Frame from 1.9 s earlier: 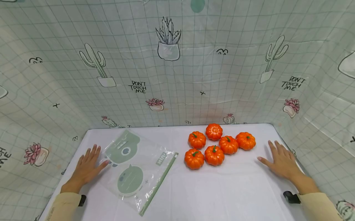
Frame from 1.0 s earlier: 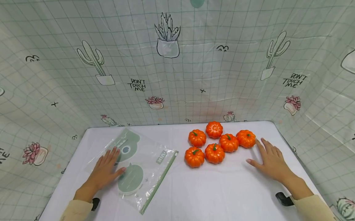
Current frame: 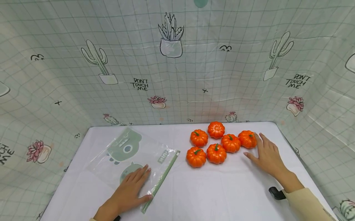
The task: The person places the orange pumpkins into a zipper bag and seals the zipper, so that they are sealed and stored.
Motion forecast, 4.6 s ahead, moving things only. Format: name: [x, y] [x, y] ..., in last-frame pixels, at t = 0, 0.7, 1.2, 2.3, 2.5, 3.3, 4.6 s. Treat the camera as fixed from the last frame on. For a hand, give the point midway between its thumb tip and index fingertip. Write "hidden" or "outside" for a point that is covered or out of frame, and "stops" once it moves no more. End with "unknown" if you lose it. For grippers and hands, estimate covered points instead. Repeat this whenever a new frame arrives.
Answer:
small orange pumpkin: [248, 139] [248, 139] [248, 139] [247, 139] [247, 138] [251, 139] [228, 148]
left hand: [154, 180] [160, 192] [158, 190] [151, 188] [152, 186] [152, 182] [155, 177]
right hand: [250, 144] [250, 140] [248, 140] [247, 138] [247, 138] [252, 139] [230, 149]

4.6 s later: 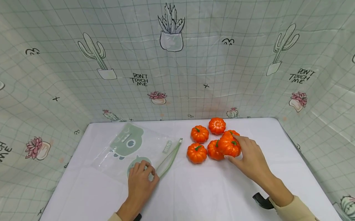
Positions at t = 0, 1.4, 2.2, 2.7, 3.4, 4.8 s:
small orange pumpkin: [230, 145] [182, 163] [173, 168] [170, 169] [170, 168] [160, 167]
left hand: [156, 174] [158, 173] [159, 174] [161, 173] [162, 173] [164, 171]
right hand: [231, 146] [183, 164] [173, 167] [171, 168] [173, 167] [169, 168]

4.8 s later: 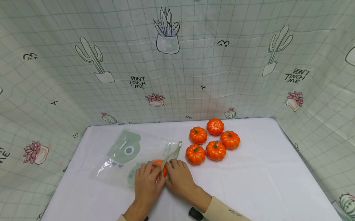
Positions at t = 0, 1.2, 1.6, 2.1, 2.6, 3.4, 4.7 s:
small orange pumpkin: [230, 140] [230, 140] [230, 140] [230, 140] [228, 139] [226, 137] [209, 154]
right hand: [168, 170] [221, 146] [234, 143] [234, 142] [232, 140] [229, 137] [212, 155]

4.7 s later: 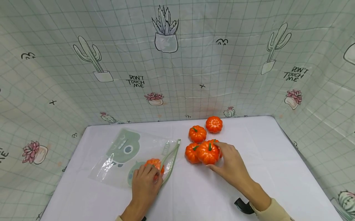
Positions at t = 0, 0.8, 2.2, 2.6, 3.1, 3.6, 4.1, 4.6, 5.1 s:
small orange pumpkin: [208, 153] [180, 172] [166, 171] [166, 170] [161, 170] [156, 169] stops
right hand: [212, 154] [184, 171] [169, 169] [170, 169] [168, 170] [167, 172] [169, 171] [181, 163] [204, 153]

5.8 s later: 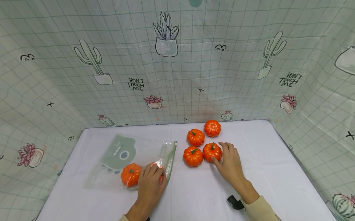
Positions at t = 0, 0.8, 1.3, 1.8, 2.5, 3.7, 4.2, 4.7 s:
small orange pumpkin: [212, 152] [212, 152] [213, 152] [213, 150] [193, 161] [172, 172] [167, 172] [166, 172]
right hand: [217, 151] [214, 152] [215, 152] [216, 150] [195, 162] [172, 172] stops

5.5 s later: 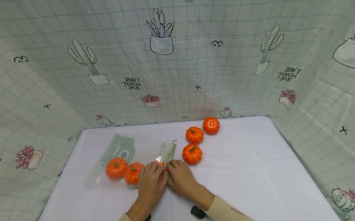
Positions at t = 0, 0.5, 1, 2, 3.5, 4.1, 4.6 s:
small orange pumpkin: [192, 154] [192, 154] [192, 154] [192, 154] [181, 161] [171, 161] [167, 157]
right hand: [168, 170] [169, 170] [181, 162] [199, 155] [185, 161] [175, 160] [172, 157]

